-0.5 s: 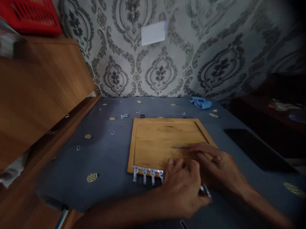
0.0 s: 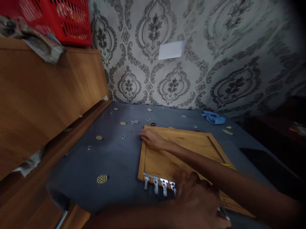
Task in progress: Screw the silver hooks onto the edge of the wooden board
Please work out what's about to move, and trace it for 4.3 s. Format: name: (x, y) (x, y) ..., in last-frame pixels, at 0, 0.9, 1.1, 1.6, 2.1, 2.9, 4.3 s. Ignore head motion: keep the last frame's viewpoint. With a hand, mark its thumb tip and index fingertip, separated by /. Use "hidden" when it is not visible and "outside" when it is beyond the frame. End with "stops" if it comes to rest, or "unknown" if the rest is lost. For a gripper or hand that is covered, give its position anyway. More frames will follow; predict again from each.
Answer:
small screw: (131, 132) hidden hidden hidden (174, 135) (216, 195) (218, 199)
left hand: (235, 221)/(217, 190) (226, 211)/(226, 188) (228, 211)/(230, 181) (226, 214)/(228, 185) (220, 217)/(214, 197) (214, 217)/(215, 186) (216, 218)/(217, 192)
right hand: (135, 139)/(134, 133) (129, 135)/(130, 131) (129, 137)/(129, 132) (127, 141)/(127, 135) (172, 136)/(171, 134) (220, 203)/(215, 197) (223, 212)/(215, 205)

